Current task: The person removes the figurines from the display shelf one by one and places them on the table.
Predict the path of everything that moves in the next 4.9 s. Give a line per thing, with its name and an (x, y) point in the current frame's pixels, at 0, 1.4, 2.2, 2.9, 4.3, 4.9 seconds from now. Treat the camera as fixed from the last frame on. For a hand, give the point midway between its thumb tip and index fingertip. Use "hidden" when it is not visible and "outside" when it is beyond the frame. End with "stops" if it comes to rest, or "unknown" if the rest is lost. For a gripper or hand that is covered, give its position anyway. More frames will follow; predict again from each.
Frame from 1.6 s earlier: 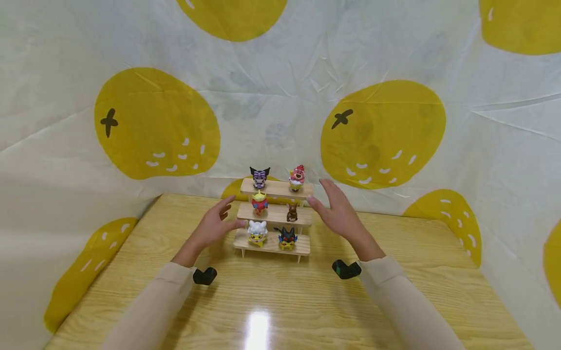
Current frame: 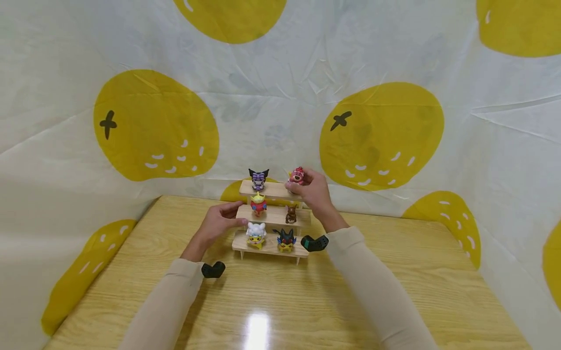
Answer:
pink bear figurine: (297, 178) (302, 176) (309, 176) (315, 177) (326, 181) (332, 184)
right hand: (294, 178) (300, 177) (309, 176) (314, 178) (326, 182) (332, 184)

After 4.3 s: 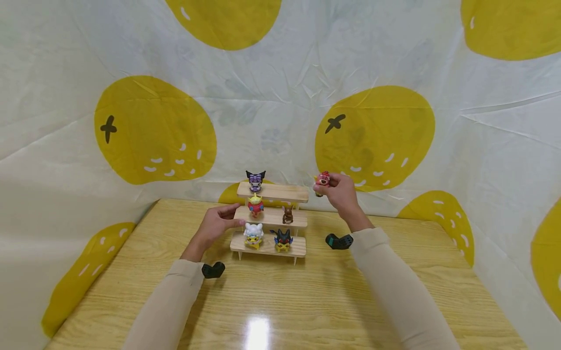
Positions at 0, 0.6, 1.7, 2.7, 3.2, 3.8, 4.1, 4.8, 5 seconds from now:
pink bear figurine: (322, 182) (328, 184) (335, 188) (342, 194) (345, 197) (349, 199) (350, 201) stops
right hand: (322, 183) (328, 185) (335, 189) (342, 195) (347, 196) (350, 199) (351, 202) stops

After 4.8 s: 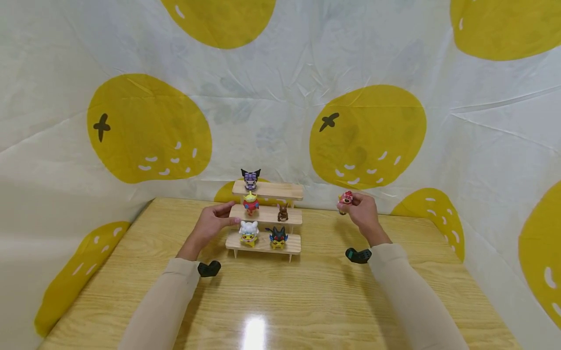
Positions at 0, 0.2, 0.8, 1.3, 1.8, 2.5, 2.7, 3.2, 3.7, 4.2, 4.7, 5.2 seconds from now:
pink bear figurine: (345, 200) (345, 201) (347, 203) (347, 205) (348, 207) (348, 209) (348, 209) (349, 211) stops
right hand: (346, 202) (347, 202) (348, 204) (348, 206) (349, 208) (349, 211) (350, 211) (351, 212) stops

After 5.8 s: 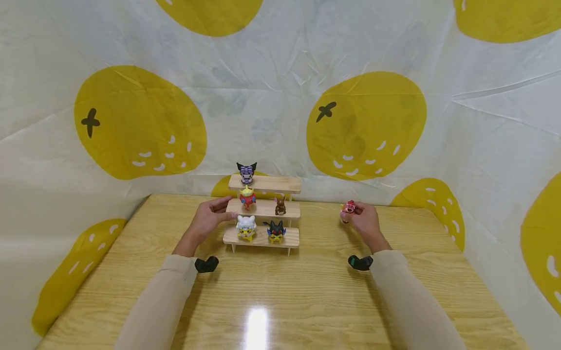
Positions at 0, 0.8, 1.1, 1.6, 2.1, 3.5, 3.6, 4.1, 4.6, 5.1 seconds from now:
right hand: (351, 209) (350, 211) (351, 212) (351, 211) (351, 211) (353, 212) (353, 212) (352, 213) (357, 205) (356, 196)

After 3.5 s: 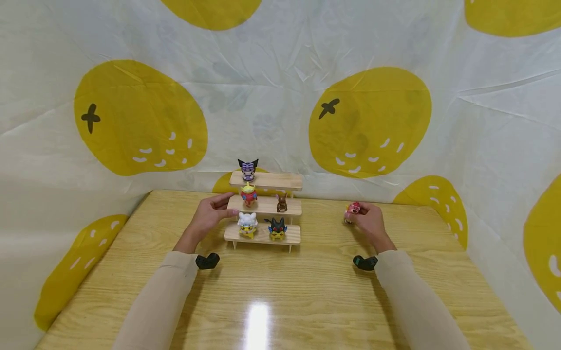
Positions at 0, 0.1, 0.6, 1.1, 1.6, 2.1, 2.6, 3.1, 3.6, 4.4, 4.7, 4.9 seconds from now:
right hand: (355, 210) (355, 210) (354, 211) (359, 203) (358, 194) (349, 187) (341, 184) (333, 184) (321, 184) (311, 181) (308, 178) (305, 177)

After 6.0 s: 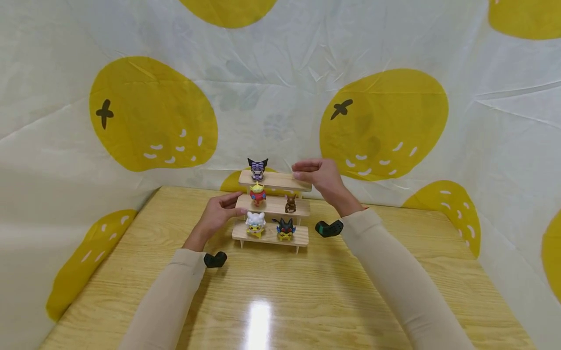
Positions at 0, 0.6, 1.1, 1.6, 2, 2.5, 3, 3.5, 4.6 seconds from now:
right hand: (299, 170) (294, 170) (291, 169) (287, 168) (284, 167) (280, 166) (275, 166) (271, 166) (261, 163)

